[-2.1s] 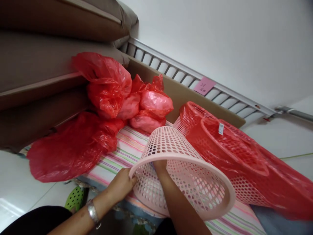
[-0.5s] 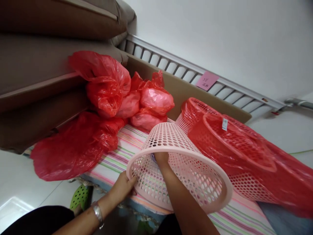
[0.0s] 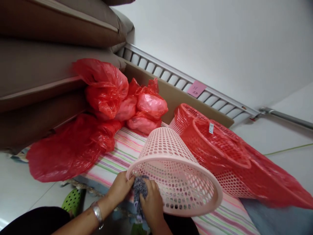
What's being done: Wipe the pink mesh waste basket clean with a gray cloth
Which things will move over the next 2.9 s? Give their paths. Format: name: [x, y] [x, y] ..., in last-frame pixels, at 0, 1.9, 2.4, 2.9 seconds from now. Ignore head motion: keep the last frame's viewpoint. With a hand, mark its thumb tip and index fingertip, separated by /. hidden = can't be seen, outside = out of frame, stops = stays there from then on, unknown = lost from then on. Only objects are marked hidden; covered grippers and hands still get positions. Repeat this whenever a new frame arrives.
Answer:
pink mesh waste basket: [171, 172] [171, 170] [160, 168] [186, 185]
gray cloth: [139, 194] [150, 162] [139, 192] hidden
left hand: [135, 174]/[135, 181] [135, 171]/[136, 177] [131, 171]/[128, 168] [177, 155]/[184, 150]
right hand: [145, 194]/[142, 179] [154, 150]/[153, 147] [146, 201]/[140, 191] unknown

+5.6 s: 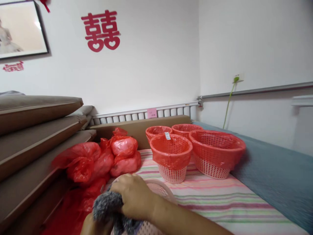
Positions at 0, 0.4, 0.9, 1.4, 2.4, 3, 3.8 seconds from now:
pink mesh waste basket: [149, 208] [130, 229] outside [132, 232] outside [139, 228] [137, 226]
gray cloth: [112, 210] [151, 186] [105, 221] [141, 200] [123, 200] [144, 186] [157, 183]
left hand: [112, 211]/[112, 220] [107, 217]/[115, 205] [105, 229]/[107, 233] outside/[108, 226] [112, 214]/[113, 222] [118, 203]/[121, 203] [104, 219]/[106, 204]
right hand: [116, 207]/[114, 197] [145, 180]/[141, 173] [111, 214]/[101, 208] [142, 199]/[133, 186] [122, 196]/[115, 192] [138, 182]/[135, 175] [152, 180]/[150, 169]

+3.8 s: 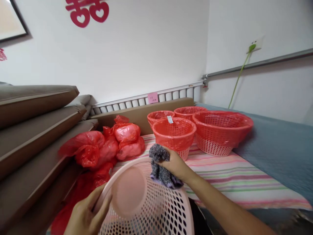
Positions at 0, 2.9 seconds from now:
gray cloth: [162, 164] [152, 172]
left hand: [112, 200]/[113, 186] [105, 219]/[106, 208]
right hand: [157, 163]/[154, 152] [152, 169]/[146, 160]

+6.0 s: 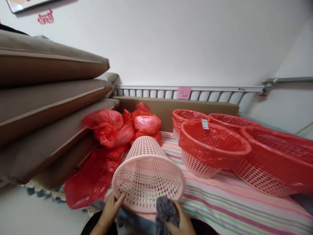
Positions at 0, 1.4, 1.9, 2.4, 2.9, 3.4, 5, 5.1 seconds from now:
pink mesh waste basket: [148, 175] hidden [159, 167] [152, 164] [161, 171] hidden [153, 165] [156, 166]
gray cloth: [166, 214] [152, 168] [142, 184] [145, 165] [144, 194] [149, 169] [138, 192] [142, 193]
right hand: [168, 216]/[166, 198] [155, 162]/[154, 154] [146, 184]/[142, 175] [146, 154]/[146, 149] [149, 190]/[146, 181] [149, 155]/[149, 153] [143, 188]/[141, 181] [145, 189]/[143, 181]

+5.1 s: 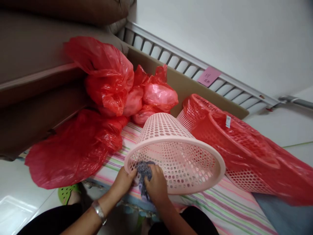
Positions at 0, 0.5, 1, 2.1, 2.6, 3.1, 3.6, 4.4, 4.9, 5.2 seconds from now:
pink mesh waste basket: [171, 154] [167, 150] [164, 151] [168, 151] [171, 151] [165, 150] [165, 151] [165, 151] [177, 158] [169, 153]
gray cloth: [144, 177] [147, 143] [135, 176] [140, 169] [147, 146] [144, 147] [142, 148] [139, 171] [150, 151] [149, 144]
left hand: [138, 167]/[139, 167] [132, 160]/[132, 160] [129, 159]/[131, 159] [136, 166]/[136, 166] [139, 169]/[139, 166] [129, 156]/[130, 159] unknown
right hand: [148, 173]/[146, 164] [152, 139]/[151, 133] [140, 173]/[138, 164] [146, 168]/[144, 160] [151, 140]/[151, 135] [147, 148]/[147, 143] [146, 146]/[146, 141] [145, 170]/[143, 162] [153, 140]/[155, 136] [153, 141]/[154, 137]

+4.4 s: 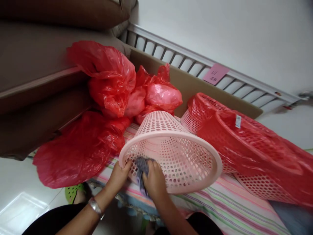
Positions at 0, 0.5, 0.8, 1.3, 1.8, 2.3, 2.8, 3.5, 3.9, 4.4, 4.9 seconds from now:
pink mesh waste basket: [168, 153] [181, 160] [173, 155] [170, 156] [169, 153] [170, 155] [172, 151] [166, 153] [172, 154] [165, 152] [169, 154]
gray cloth: [142, 172] [153, 153] [153, 145] [138, 165] [149, 141] [138, 179] [148, 145] [141, 168] [146, 155] [147, 143] [144, 176]
left hand: [133, 159]/[135, 156] [142, 166]/[143, 160] [135, 158]/[133, 166] [133, 159]/[131, 167] [131, 155]/[130, 158] [132, 163]/[135, 165] [136, 165]/[137, 167] [132, 162]/[135, 158] [137, 166]/[140, 162] [128, 157]/[130, 155] [133, 162]/[136, 161]
right hand: [148, 172]/[146, 163] [157, 141]/[158, 137] [156, 143]/[158, 138] [144, 165]/[144, 157] [153, 139]/[154, 135] [145, 176]/[143, 167] [152, 137]/[151, 134] [147, 169]/[145, 161] [151, 152]/[149, 146] [152, 141]/[152, 134] [147, 174]/[145, 164]

